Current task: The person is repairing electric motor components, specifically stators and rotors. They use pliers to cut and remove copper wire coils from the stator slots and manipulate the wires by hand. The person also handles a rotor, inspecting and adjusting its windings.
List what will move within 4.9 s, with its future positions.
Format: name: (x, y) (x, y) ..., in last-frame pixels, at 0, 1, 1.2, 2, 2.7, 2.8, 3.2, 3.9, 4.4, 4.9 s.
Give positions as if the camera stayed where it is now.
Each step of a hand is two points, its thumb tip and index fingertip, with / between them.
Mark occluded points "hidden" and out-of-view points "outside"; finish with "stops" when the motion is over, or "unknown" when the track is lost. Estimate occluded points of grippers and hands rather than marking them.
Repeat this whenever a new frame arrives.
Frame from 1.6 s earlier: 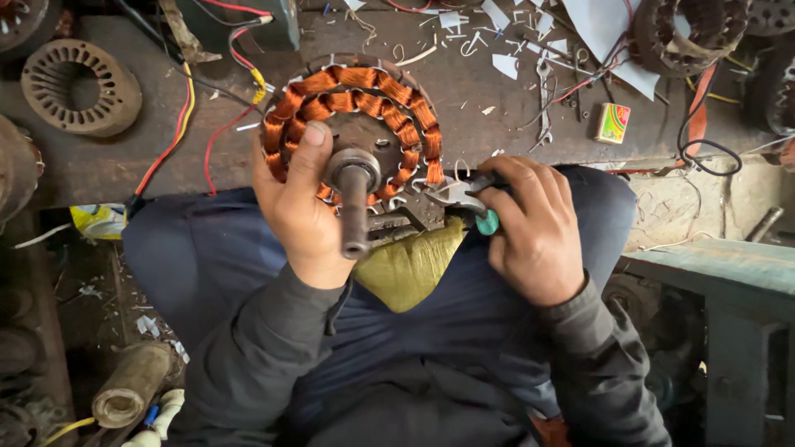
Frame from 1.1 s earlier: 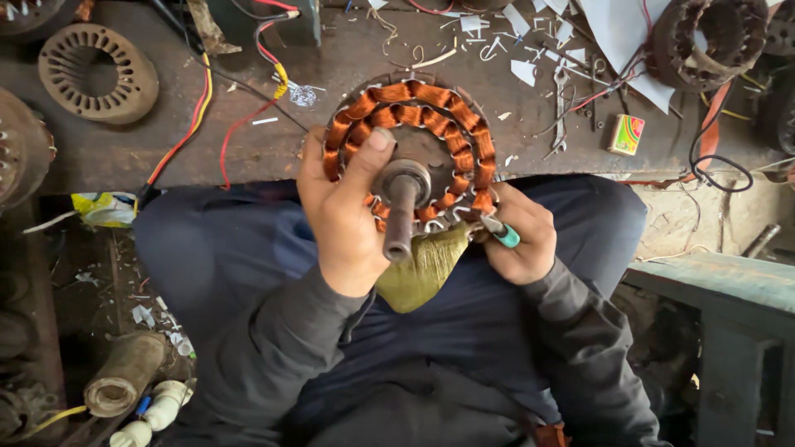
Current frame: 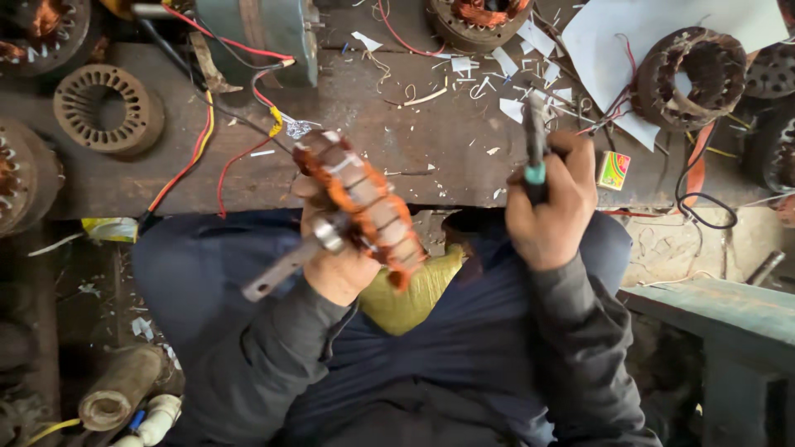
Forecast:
copper-wound fan stator with shaft: (358, 209) (333, 204) (354, 204) (433, 179) (430, 166) (430, 167) (421, 160) (413, 161) (422, 159) (421, 161)
green and black cutting pliers: (534, 159) (467, 128) (476, 133) stops
small copper wire coil: hidden hidden hidden hidden hidden hidden (440, 186) (435, 177) (470, 159) (525, 149)
left hand: (318, 172)/(360, 170) (322, 168)/(341, 158) (335, 184)/(364, 166) (403, 172)/(402, 154) (389, 176)/(395, 133) (395, 176)/(390, 143) (418, 202)/(434, 143) (423, 189)/(429, 133) (431, 212)/(432, 125) (417, 176)/(434, 129)
right hand: (518, 185)/(522, 169) (454, 182)/(476, 137) (395, 295)/(418, 239) (451, 212)/(469, 199) (444, 195)/(463, 185) (443, 192)/(462, 182) (418, 191)/(444, 179) (438, 194)/(436, 180) (487, 166)/(470, 162) (534, 143)/(538, 135)

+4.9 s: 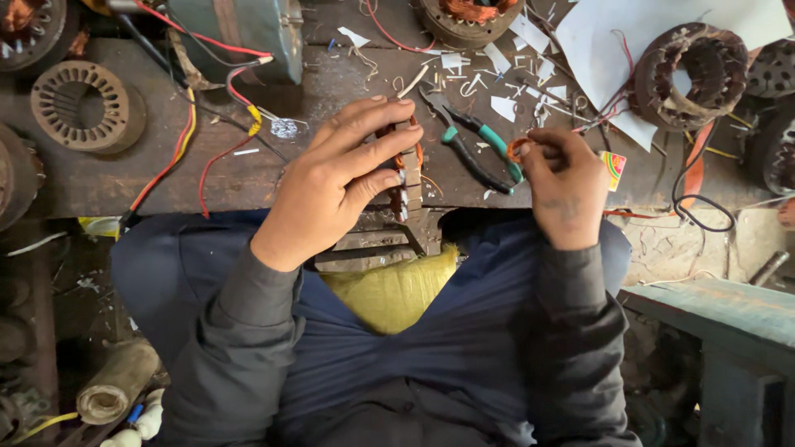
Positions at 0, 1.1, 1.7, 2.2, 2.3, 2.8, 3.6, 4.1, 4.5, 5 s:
copper-wound fan stator with shaft: (405, 164) (407, 169) (401, 173) (412, 161) (413, 161) (418, 164) (420, 166) (427, 172) stops
small copper wire coil: (518, 150) (507, 139) stops
left hand: (401, 180)/(418, 131) (405, 198)/(421, 142) (410, 205)/(424, 141) (444, 197)/(451, 137) (444, 193)/(448, 133) (435, 187)/(439, 130) (436, 198)/(437, 128) (440, 210)/(440, 128) (434, 208)/(439, 132) (435, 213)/(433, 132)
right hand: (527, 144)/(532, 136) (439, 184)/(438, 177) (450, 174)/(445, 170) (478, 177)/(474, 183) (479, 180)/(476, 184) (468, 178)/(491, 168) (493, 137)/(497, 141) (493, 127)/(500, 127) (446, 214)/(467, 206) (565, 158)/(558, 170)

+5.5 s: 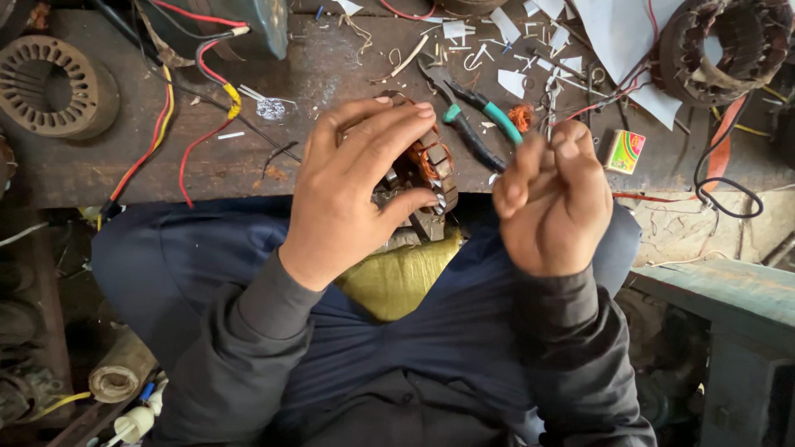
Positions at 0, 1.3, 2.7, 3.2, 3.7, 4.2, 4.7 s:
copper-wound fan stator with shaft: (420, 156) (415, 161) (418, 163) (412, 162) (415, 164) (407, 146) (386, 137)
left hand: (433, 200)/(429, 114) (421, 200)/(415, 150) (421, 217)/(384, 190) (413, 205)/(378, 187) (405, 206)/(388, 134) (377, 184)/(387, 107) (368, 150)/(355, 82)
right hand: (563, 147)/(557, 147) (525, 268)/(543, 249) (502, 150)/(521, 123) (549, 139)/(560, 117) (446, 217)/(449, 180) (392, 253)/(391, 183) (391, 258)/(383, 202)

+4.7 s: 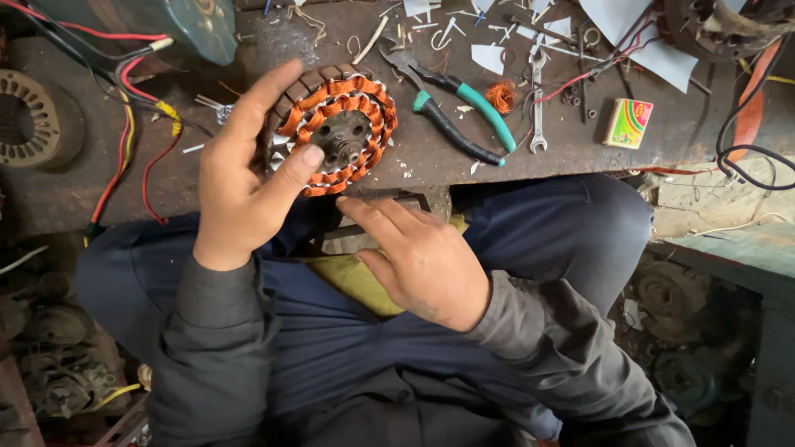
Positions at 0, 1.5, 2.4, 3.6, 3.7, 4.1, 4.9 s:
copper-wound fan stator with shaft: (333, 132) (327, 127) (327, 127) (396, 180) (412, 188) (435, 188) (425, 195)
green and black cutting pliers: (446, 99) (446, 99) (446, 99) (629, 118) (642, 139) (532, 124) (522, 155)
left hand: (319, 147)/(293, 73) (352, 237)/(356, 217) (234, 199)/(235, 180) (427, 221)/(384, 196) (446, 232)/(410, 205) (466, 237)/(442, 207) (460, 241)/(437, 214)
right hand: (364, 258)/(345, 201) (462, 147)/(473, 108) (459, 136)/(469, 106) (582, 156)/(597, 144) (584, 161)/(608, 146) (510, 149)/(509, 141) (492, 170)/(503, 168)

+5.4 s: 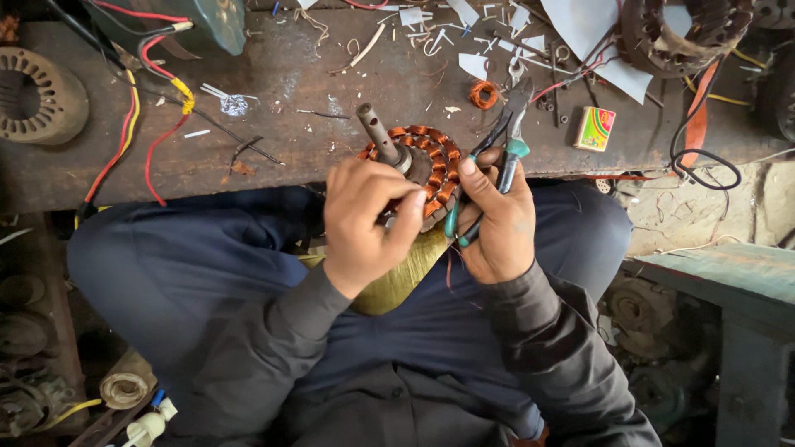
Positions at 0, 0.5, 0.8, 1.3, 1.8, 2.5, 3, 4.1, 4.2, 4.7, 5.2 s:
copper-wound fan stator with shaft: (412, 176) (410, 175) (390, 119) (386, 116) (369, 114) (380, 107) (385, 109) (387, 113) (387, 113) (394, 112) (395, 121)
green and black cutting pliers: (501, 145) (504, 134) (502, 128) (516, 160) (511, 179) (472, 175) (474, 175) (472, 170) (469, 171) (468, 175) (459, 195)
left hand: (413, 192)/(405, 192) (395, 125)/(402, 103) (398, 107)/(397, 84) (405, 106)/(385, 93) (390, 133)/(344, 77) (409, 80)/(399, 48) (407, 81)/(399, 50) (411, 87)/(403, 60) (411, 90)/(404, 60) (421, 101)/(408, 66) (414, 110)/(414, 81)
right hand: (473, 163)/(483, 159) (476, 149)/(485, 146) (479, 175)/(478, 159) (519, 211)/(518, 153) (497, 205)/(503, 159) (489, 223)/(479, 166) (491, 220)/(480, 166) (513, 202)/(490, 168) (511, 210)/(489, 173) (477, 194)/(498, 168) (439, 201)/(460, 209)

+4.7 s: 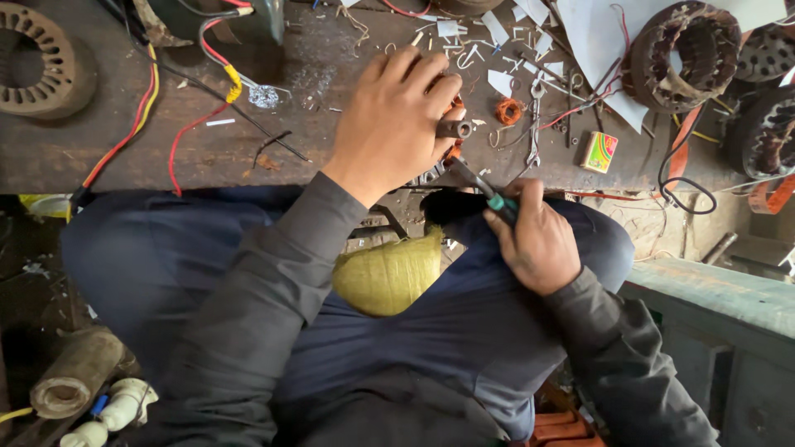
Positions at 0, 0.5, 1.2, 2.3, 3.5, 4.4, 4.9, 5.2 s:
copper-wound fan stator with shaft: (432, 129) (431, 137) (421, 130) (429, 149) stops
green and black cutting pliers: (491, 196) (475, 214) (471, 217) (469, 213) (458, 203) (458, 211) (456, 207) (449, 217)
left hand: (457, 121)/(450, 86) (448, 128)/(452, 101) (435, 132)/(446, 92) (447, 142)/(452, 101) (445, 135)/(448, 104) (442, 145)/(450, 106) (439, 150)/(453, 105) (433, 145)/(449, 106)
right hand: (493, 214)/(515, 191) (450, 217)/(469, 226) (483, 260)/(462, 222) (479, 235)/(467, 223) (434, 218)/(444, 219) (454, 224)/(458, 216) (425, 221)/(433, 228) (445, 245)/(438, 229)

